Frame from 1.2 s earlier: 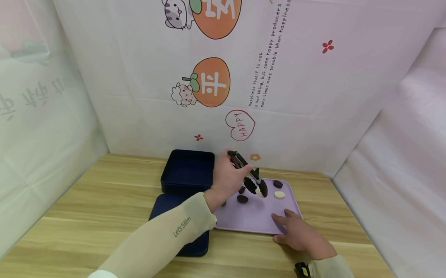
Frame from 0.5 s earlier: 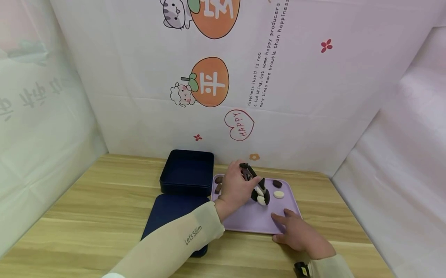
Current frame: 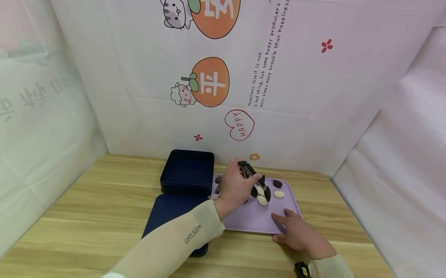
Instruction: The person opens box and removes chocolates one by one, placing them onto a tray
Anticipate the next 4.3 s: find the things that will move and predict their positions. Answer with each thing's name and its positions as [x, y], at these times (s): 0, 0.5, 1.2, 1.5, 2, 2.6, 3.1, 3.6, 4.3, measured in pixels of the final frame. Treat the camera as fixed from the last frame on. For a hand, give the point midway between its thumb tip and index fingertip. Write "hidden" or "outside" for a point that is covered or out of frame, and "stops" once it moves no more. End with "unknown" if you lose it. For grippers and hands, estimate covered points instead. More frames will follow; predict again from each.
black-tipped metal tongs: [254, 180] [250, 165] [189, 137] [151, 134] [128, 158] [121, 172] [121, 185] [120, 194] [120, 194]
left hand: [259, 169] [250, 156] [187, 128] [149, 125] [127, 152] [118, 171] [114, 199] [112, 211] [112, 212]

